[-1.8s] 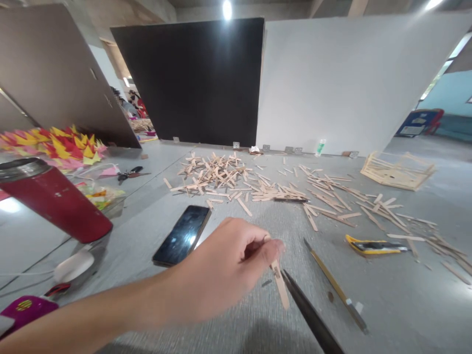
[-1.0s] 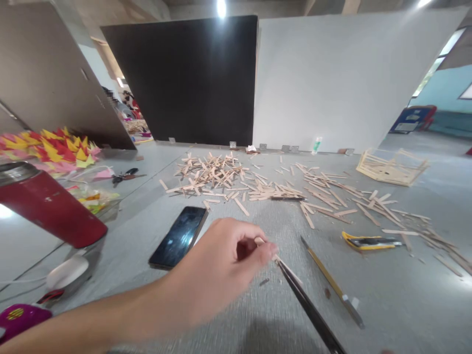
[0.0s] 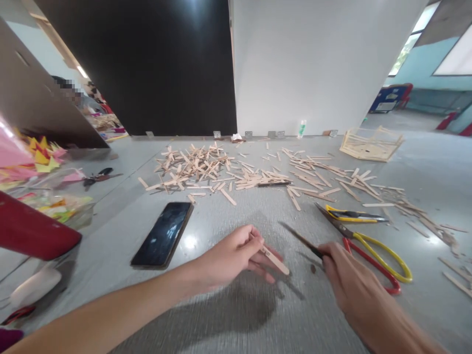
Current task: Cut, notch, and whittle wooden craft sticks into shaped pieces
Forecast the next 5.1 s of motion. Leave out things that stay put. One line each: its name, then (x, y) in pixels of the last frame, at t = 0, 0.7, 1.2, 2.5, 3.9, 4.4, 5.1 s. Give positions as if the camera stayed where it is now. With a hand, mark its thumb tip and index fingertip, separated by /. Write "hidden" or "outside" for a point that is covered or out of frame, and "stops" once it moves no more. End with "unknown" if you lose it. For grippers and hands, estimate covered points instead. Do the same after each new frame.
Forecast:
wooden craft stick: (269, 256) (270, 244) stops
slim carving knife with yellowish handle: (314, 250) (313, 258) (298, 268) (301, 273) (300, 269) (300, 269) (303, 272)
left hand: (271, 235)/(263, 247) (282, 251)/(282, 267) (278, 251)/(268, 278) (262, 252)/(256, 272) (262, 250)/(259, 272) (263, 247)/(255, 269) (266, 248)/(255, 269)
right hand: (324, 258)/(317, 260) (309, 262)/(300, 245) (303, 278)/(289, 253) (299, 277)/(282, 257) (293, 268)/(278, 254) (296, 268)/(279, 255) (300, 272)/(281, 254)

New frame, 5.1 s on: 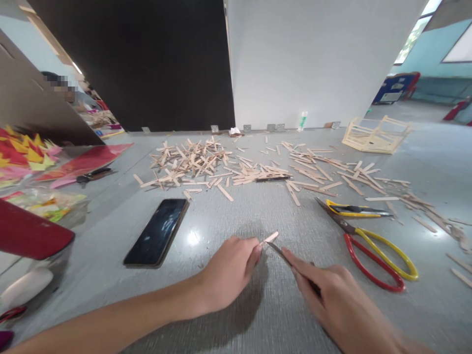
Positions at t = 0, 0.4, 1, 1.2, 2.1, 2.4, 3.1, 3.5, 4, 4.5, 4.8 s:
wooden craft stick: (265, 242) (265, 242) (265, 242) (266, 243) (267, 238) (269, 239) (267, 240) (263, 233) (261, 233) (266, 236) (266, 238)
left hand: (262, 246)/(251, 268) (260, 249)/(254, 271) (257, 249)/(253, 271) (258, 249)/(253, 269) (268, 248)/(263, 273) (270, 249)/(263, 275) (267, 248)/(260, 274) (263, 241)/(261, 263) (262, 235)/(250, 261) (264, 242)/(266, 262) (263, 244)/(263, 269)
right hand: (298, 271)/(279, 251) (292, 265)/(273, 257) (285, 263)/(271, 269) (285, 265)/(271, 261) (286, 267)/(274, 257) (284, 269)/(272, 252) (279, 267)/(270, 249) (286, 261)/(271, 253) (298, 259)/(286, 250) (290, 267)/(282, 263) (293, 269)/(280, 254)

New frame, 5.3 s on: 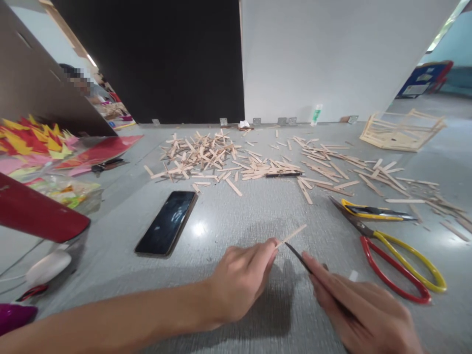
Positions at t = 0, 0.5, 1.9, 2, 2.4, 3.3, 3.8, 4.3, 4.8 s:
wooden craft stick: (285, 241) (280, 239) (279, 236) (276, 235) (277, 235) (278, 233) (279, 234) (281, 236) (281, 242)
slim carving knife with yellowish handle: (319, 279) (313, 276) (321, 288) (321, 294) (310, 286) (314, 278) (314, 280) (312, 282) (310, 287)
left hand: (269, 256)/(281, 247) (273, 246)/(267, 266) (275, 244)/(270, 265) (274, 243)/(269, 263) (272, 243)/(269, 263) (277, 240)/(277, 260) (276, 245)/(277, 259) (276, 246)/(276, 261) (274, 249)/(272, 264)
right hand: (323, 284)/(309, 254) (302, 268)/(289, 253) (301, 260)/(285, 251) (304, 263)/(284, 249) (298, 283)/(284, 253) (304, 274)/(287, 251) (306, 277)/(287, 252) (300, 277)/(282, 256) (298, 281)/(281, 262)

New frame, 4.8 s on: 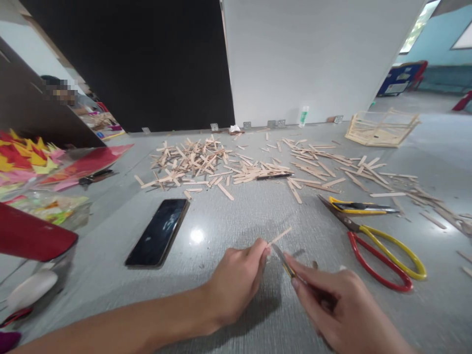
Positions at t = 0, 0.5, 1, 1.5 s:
slim carving knife with yellowish handle: (301, 285) (305, 291) (307, 296) (300, 301)
right hand: (289, 280)/(273, 263) (287, 271)/(267, 264) (283, 266)/(268, 260) (278, 272)/(265, 259)

